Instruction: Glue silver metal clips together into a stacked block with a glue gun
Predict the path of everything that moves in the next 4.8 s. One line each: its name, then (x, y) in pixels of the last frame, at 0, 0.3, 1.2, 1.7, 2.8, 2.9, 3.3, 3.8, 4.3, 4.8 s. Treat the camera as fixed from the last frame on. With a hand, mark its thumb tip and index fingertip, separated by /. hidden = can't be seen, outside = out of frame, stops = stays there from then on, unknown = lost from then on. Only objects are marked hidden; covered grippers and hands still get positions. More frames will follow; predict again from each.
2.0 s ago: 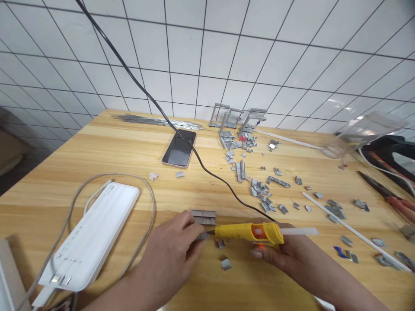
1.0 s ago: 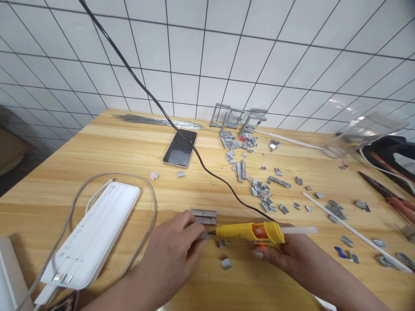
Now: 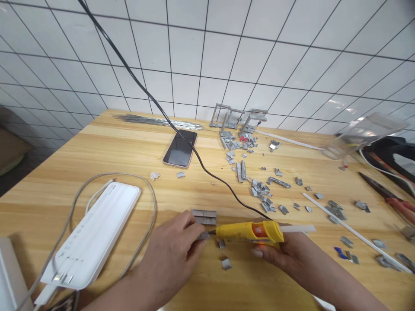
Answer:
yellow hot glue gun: (253, 232) (254, 234) (255, 235) (255, 235) (248, 197) (245, 190) stops
right hand: (250, 245)/(247, 244) (253, 249)/(244, 243) (254, 247)/(244, 242) (253, 248)/(243, 243) (263, 203)/(246, 187) (262, 197)/(246, 181) (234, 244)/(236, 250) (225, 238)/(219, 242) (233, 251)/(221, 253) (226, 243)/(221, 249)

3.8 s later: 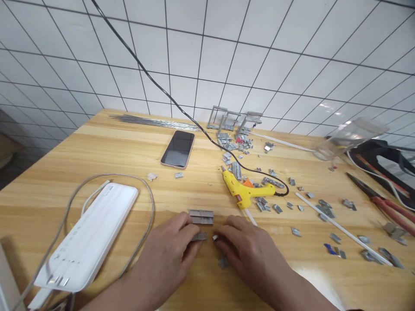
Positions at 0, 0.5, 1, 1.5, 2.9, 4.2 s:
small silver metal clip: (215, 238) (219, 251) (218, 247) (213, 236) (212, 237) (208, 235)
small silver metal clip: (223, 263) (223, 263) (220, 257) (212, 247) (213, 253) (213, 253)
right hand: (222, 237)/(216, 242) (230, 250)/(219, 252) (223, 243)/(218, 248) (217, 236)/(210, 239) (221, 237)/(212, 235) (212, 235)/(206, 237)

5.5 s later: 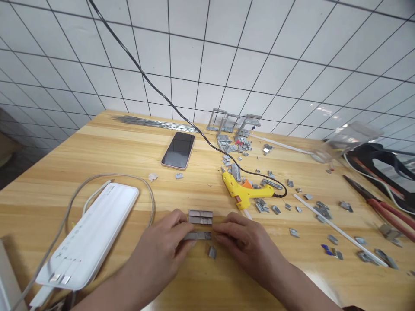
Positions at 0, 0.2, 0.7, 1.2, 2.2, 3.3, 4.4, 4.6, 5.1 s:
left hand: (188, 237)/(198, 238) (188, 237)/(198, 241) (189, 238)/(199, 242) (194, 236)/(200, 242) (192, 236)/(202, 240) (192, 235)/(198, 243) (188, 238)/(198, 240) (185, 236)/(193, 240) (183, 236)/(190, 242)
right hand: (218, 233)/(211, 236) (214, 234)/(207, 238) (211, 236)/(202, 240) (211, 237)/(198, 237) (215, 236)/(208, 238) (211, 236)/(203, 237) (217, 236)/(209, 236) (216, 236)/(209, 237) (211, 238)/(205, 238)

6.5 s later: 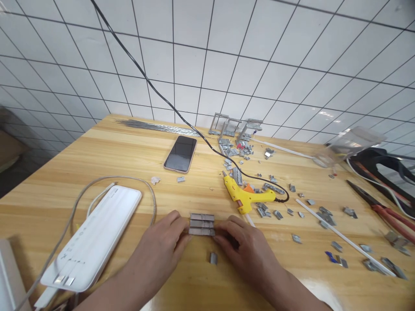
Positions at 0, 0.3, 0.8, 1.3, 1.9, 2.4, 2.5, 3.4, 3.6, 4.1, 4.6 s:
yellow hot glue gun: (245, 196) (245, 196) (245, 196) (245, 196) (245, 196) (245, 196) (245, 196) (245, 196) (245, 196) (241, 196) (259, 224)
left hand: (184, 232)/(186, 240) (186, 233)/(191, 227) (190, 234)/(197, 219) (187, 239)/(195, 221) (189, 239)/(193, 251) (191, 238)/(193, 252) (192, 239)/(195, 250) (192, 239)/(197, 249) (190, 238)/(197, 248) (189, 237)/(193, 247) (186, 238)/(188, 251)
right hand: (219, 234)/(213, 233) (220, 235)/(217, 223) (216, 236)/(211, 215) (215, 242)/(210, 217) (216, 239)/(211, 245) (215, 238)/(212, 245) (215, 239)/(211, 244) (216, 241)/(208, 242) (244, 220)/(237, 218) (257, 203)/(247, 190) (256, 222)/(250, 219)

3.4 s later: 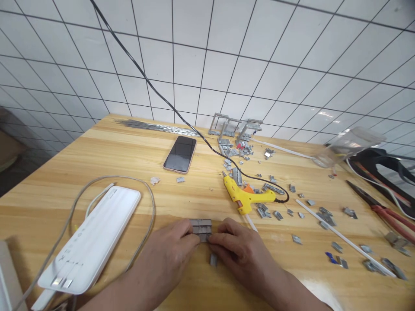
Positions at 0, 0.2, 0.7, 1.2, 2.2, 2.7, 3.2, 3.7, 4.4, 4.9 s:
yellow hot glue gun: (245, 196) (245, 196) (240, 196) (259, 224) (240, 244) stops
left hand: (191, 240)/(197, 250) (189, 239)/(197, 249) (189, 238)/(193, 248) (186, 239)/(187, 252) stops
right hand: (216, 242)/(208, 243) (244, 221)/(237, 219) (257, 204)/(247, 190) (257, 223)/(250, 220) (239, 245)/(225, 231) (242, 244)/(227, 231) (239, 246)/(223, 231) (242, 244)/(226, 232) (241, 244)/(230, 246) (242, 244)/(225, 233)

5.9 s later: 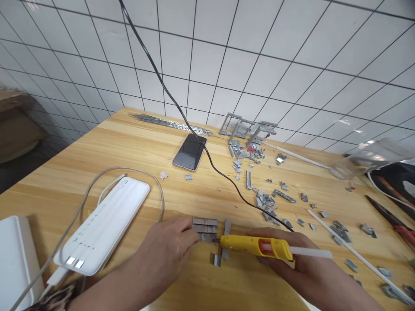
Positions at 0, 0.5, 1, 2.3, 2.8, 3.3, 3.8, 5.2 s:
yellow hot glue gun: (259, 247) (258, 246) (257, 245) (256, 244) (258, 236) (252, 237) stops
left hand: (191, 237)/(195, 249) (191, 237)/(194, 250) (192, 237)/(194, 250) (191, 237)/(193, 250) (192, 234)/(194, 243) (189, 223)/(192, 233) (189, 222)/(192, 233) (185, 225)/(193, 234)
right hand: (257, 249)/(244, 238) (258, 248)/(245, 237) (257, 247)/(242, 237) (256, 248)/(240, 237) (257, 241)/(245, 232) (253, 240)/(241, 231) stops

